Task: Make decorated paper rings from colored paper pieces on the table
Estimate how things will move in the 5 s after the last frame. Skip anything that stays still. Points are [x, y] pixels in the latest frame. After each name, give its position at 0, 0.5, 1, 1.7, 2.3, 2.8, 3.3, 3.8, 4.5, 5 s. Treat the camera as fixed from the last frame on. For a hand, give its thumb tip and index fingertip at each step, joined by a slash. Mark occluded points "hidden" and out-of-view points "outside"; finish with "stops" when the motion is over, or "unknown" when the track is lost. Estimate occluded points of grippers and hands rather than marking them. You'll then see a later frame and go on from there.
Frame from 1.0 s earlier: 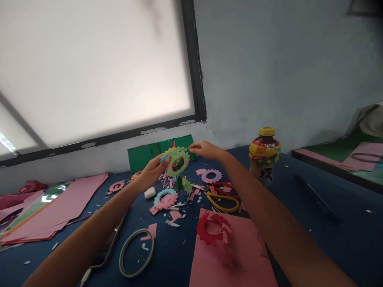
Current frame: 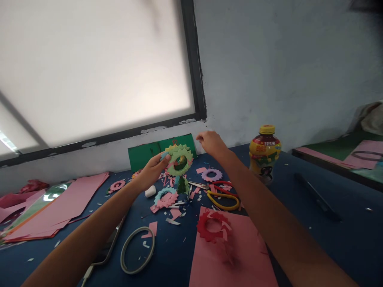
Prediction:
purple paper ring: [211, 175] [211, 175] [211, 175] [211, 175] [211, 175] [214, 176] [212, 163] [190, 140] [170, 73] [179, 98]
red folded paper tree: hidden hidden hidden [169, 167] [166, 161] [177, 205] [181, 218] stops
pink folded paper tree: hidden hidden hidden hidden hidden hidden [166, 170] [163, 193] outside outside
left hand: [173, 156]/[178, 158] [168, 146]/[176, 150] [175, 151]/[182, 159] [167, 160]/[166, 160] [168, 161]/[166, 160] [177, 191]/[178, 190] [167, 173]/[166, 170] [178, 238]/[182, 219] outside outside
right hand: [193, 140]/[193, 142] [177, 153]/[177, 153] [181, 150]/[182, 152] [182, 151]/[185, 146] [197, 159]/[199, 158] [202, 168]/[204, 166] [211, 161]/[207, 156] [190, 139]/[187, 138] [168, 87]/[167, 93] [180, 105]/[179, 109]

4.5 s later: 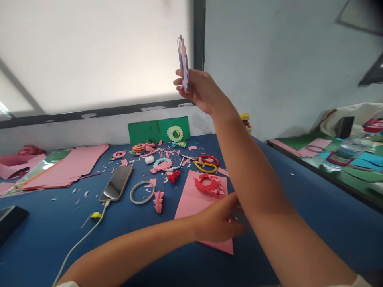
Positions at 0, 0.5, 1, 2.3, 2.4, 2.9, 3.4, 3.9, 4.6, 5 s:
purple paper ring: [184, 65] [187, 82] [212, 169] [183, 188] [181, 187] [184, 186] [181, 213] [180, 213] [184, 184] [191, 171]
left hand: [248, 232]/[263, 204] [223, 215]/[227, 213] [134, 180]/[140, 179] [183, 196]/[186, 196] [179, 194]/[181, 194] [183, 206]/[187, 206] [176, 198]/[179, 199] [169, 189]/[176, 191] [184, 213]/[188, 204] [185, 212]/[188, 208]
right hand: [179, 72]/[178, 77] [187, 87]/[185, 90] [213, 166]/[212, 163] [188, 190]/[184, 181] [188, 194]/[186, 188] [192, 188]/[189, 187] [187, 209]/[186, 212] [186, 206]/[185, 210] [191, 186]/[191, 187] [199, 174]/[198, 172]

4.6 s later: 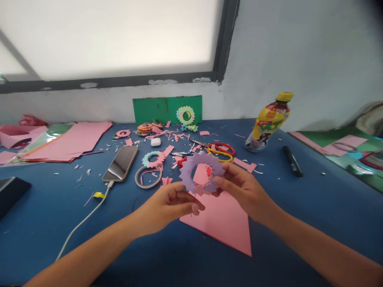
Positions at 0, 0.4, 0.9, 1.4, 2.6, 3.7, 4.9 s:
purple paper ring: [202, 173] [212, 158] [227, 145] [233, 144] [239, 145] [205, 207] [205, 207]
red folded paper tree: [181, 163] [181, 163] [186, 161] [197, 169] [206, 187] [207, 191] [205, 186]
left hand: [201, 208]/[204, 197] [201, 205]/[202, 201] [185, 162]/[181, 165] [193, 175]/[192, 168] [206, 206]/[205, 198] [209, 208]/[209, 202] [205, 203]/[205, 197]
right hand: [213, 177]/[211, 178] [223, 163]/[219, 161] [237, 153]/[236, 150] [242, 153]/[241, 151] [247, 143]/[244, 144] [221, 190]/[214, 190] [217, 181]/[217, 182]

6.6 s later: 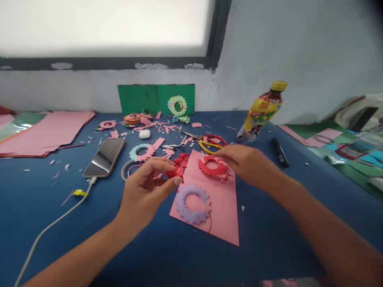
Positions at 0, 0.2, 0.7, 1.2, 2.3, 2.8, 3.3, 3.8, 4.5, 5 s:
purple paper ring: [193, 203] [193, 203] [194, 204] [199, 226] [189, 249] [222, 185] [226, 166] [234, 160] [233, 162] [236, 157]
red folded paper tree: [178, 167] [180, 167] [178, 163] [180, 163] [180, 161] [194, 175] [196, 184] [198, 178] [193, 179] [197, 181]
left hand: [180, 178]/[175, 173] [182, 180]/[177, 174] [183, 180]/[175, 175] [181, 175]/[171, 175] [179, 171]/[177, 165] [190, 183]/[190, 179] [191, 185]/[197, 183] [193, 185]/[194, 185] [190, 184]/[184, 180] [190, 185]/[193, 175]
right hand: [222, 159]/[213, 159] [201, 189]/[197, 185] [198, 200]/[194, 201] [207, 211]/[198, 203] [203, 248]/[189, 234] [232, 172]/[229, 163] [233, 154]/[231, 146] [241, 145]/[239, 140] [238, 148]/[235, 143] [242, 145]/[242, 139]

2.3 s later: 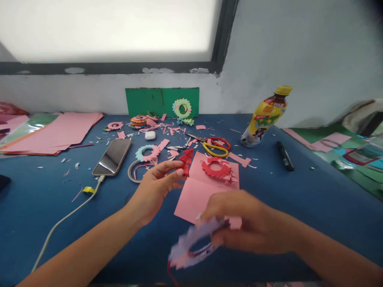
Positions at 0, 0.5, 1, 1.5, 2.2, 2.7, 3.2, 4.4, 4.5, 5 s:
purple paper ring: [197, 242] [228, 182] [232, 166] [239, 161] [238, 162] [241, 158] [238, 170] [226, 176] [222, 177] [217, 182]
red folded paper tree: [186, 162] [199, 176] [202, 184] [204, 178] [198, 179] [203, 181] [200, 199] [192, 198] [190, 197] [192, 194]
left hand: [186, 171]/[183, 165] [196, 182]/[196, 179] [197, 184]/[202, 183] [198, 185]/[199, 184] [196, 184]/[190, 180] [196, 184]/[198, 175] [204, 198]/[206, 187] [200, 193]/[199, 192] [198, 193]/[198, 193] [204, 203]/[203, 189]
right hand: [209, 244]/[195, 230] [237, 172]/[234, 164] [238, 155]/[236, 148] [246, 148]/[244, 143] [243, 150]/[240, 145] [247, 147]/[247, 141] [239, 159]/[236, 151] [225, 167]/[221, 161] [221, 167]/[217, 161] [211, 169]/[208, 167]

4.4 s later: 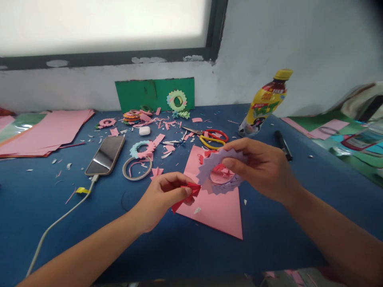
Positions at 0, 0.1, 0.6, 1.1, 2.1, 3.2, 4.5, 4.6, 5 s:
purple paper ring: [221, 171] [218, 171] [214, 176] [201, 193] [199, 198] [199, 198] [196, 191] [196, 185] [198, 182]
red folded paper tree: [187, 195] [186, 194] [188, 190] [174, 199] [171, 203] [171, 203] [171, 203] [171, 203] [173, 198]
thin tape roll: [137, 167] [137, 167] [137, 167] [137, 167] [139, 167] [130, 167] [123, 188] [122, 187] [121, 191]
left hand: [195, 189]/[195, 188] [194, 189]/[193, 188] [200, 199]/[200, 184] [176, 201]/[182, 202] [131, 181]/[129, 183] [144, 155]/[146, 160] [136, 190]/[137, 191] [139, 192]/[138, 185] [172, 207]/[174, 193]
right hand: [220, 161]/[217, 154] [217, 160]/[213, 154] [207, 163]/[205, 160] [202, 180]/[198, 178] [209, 166]/[203, 156] [258, 152]/[265, 148] [195, 214]/[188, 203] [198, 204]/[192, 198] [203, 193]/[193, 184]

